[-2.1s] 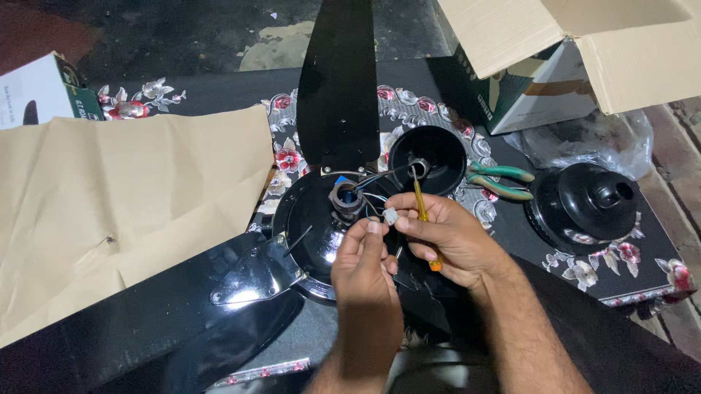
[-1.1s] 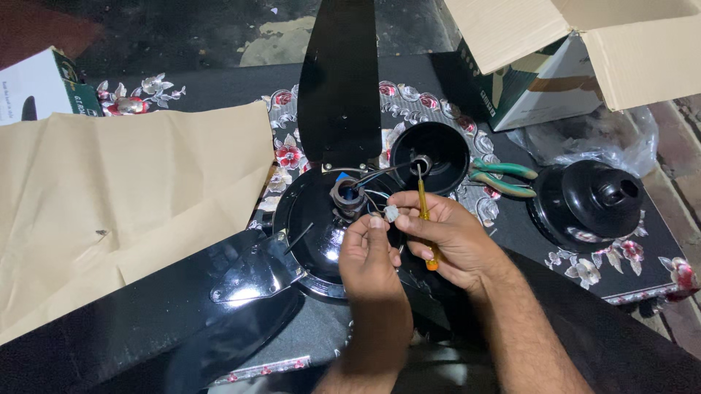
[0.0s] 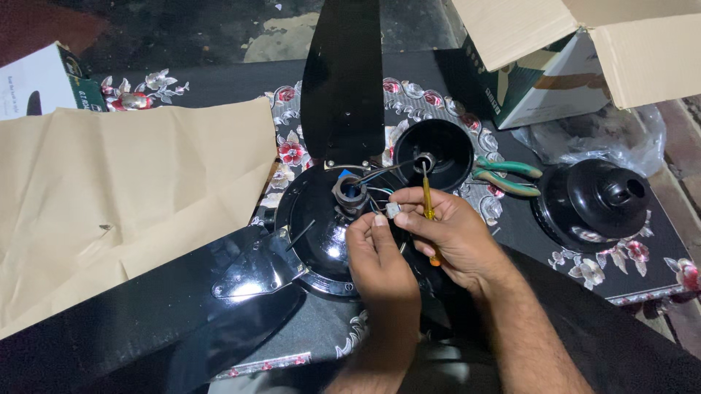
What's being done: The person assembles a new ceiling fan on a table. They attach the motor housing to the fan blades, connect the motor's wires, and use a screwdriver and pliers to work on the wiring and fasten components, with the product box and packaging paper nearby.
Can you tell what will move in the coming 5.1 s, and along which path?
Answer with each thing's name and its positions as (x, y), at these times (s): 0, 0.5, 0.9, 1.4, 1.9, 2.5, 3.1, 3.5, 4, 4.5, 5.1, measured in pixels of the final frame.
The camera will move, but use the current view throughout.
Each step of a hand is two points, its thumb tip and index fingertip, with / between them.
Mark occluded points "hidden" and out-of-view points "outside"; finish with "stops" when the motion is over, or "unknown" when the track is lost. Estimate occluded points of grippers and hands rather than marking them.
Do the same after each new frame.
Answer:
left hand: (381, 222)/(384, 218) (382, 222)/(395, 217) (381, 218)/(395, 219) (386, 223)/(391, 221) (385, 222)/(389, 221) (392, 238)/(392, 232) (390, 221)/(395, 215) (387, 229)/(399, 230) (389, 229)/(398, 234) (374, 221)/(386, 217) (378, 224)/(380, 216)

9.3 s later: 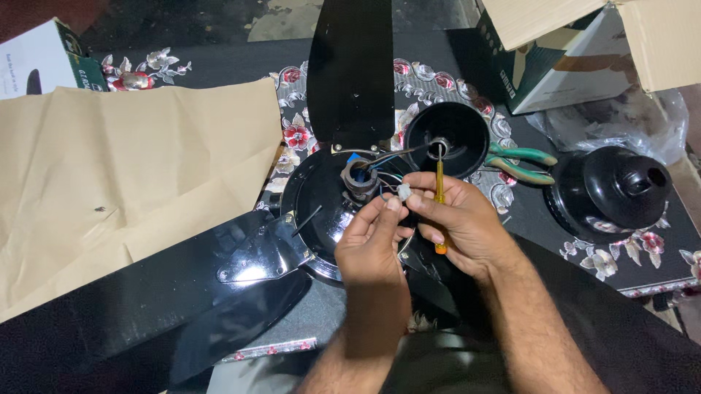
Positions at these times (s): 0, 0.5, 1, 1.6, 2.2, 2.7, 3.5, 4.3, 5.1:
left hand: (391, 204)/(396, 196) (396, 203)/(399, 198) (396, 202)/(398, 197) (395, 197)/(406, 194) (394, 203)/(402, 195) (391, 202)/(399, 192) (389, 203)/(396, 196) (394, 213)/(401, 207) (398, 217)/(407, 222)
right hand: (413, 197)/(403, 184) (416, 196)/(405, 185) (414, 195)/(404, 181) (414, 193)/(403, 183) (413, 196)/(404, 183) (413, 198)/(404, 185) (409, 200)/(400, 192) (426, 190)/(408, 180) (415, 198)/(401, 187)

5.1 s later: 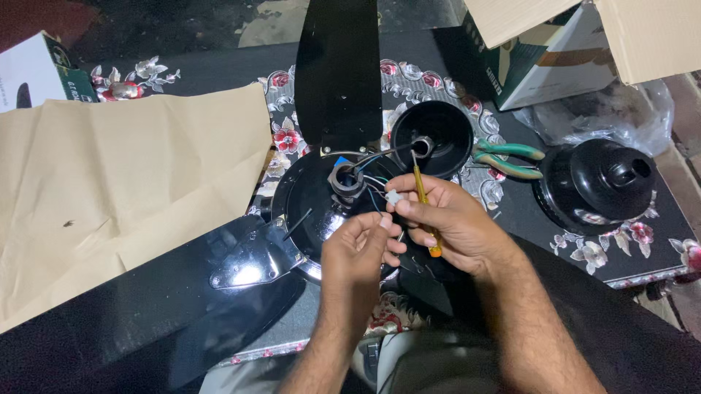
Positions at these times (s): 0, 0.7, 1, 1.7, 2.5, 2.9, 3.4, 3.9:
left hand: (386, 220)/(396, 224) (394, 221)/(401, 228) (389, 220)/(402, 222) (381, 209)/(386, 206) (381, 208)/(385, 201) (381, 208)/(387, 200) (381, 207)/(385, 197) (382, 207)/(382, 198)

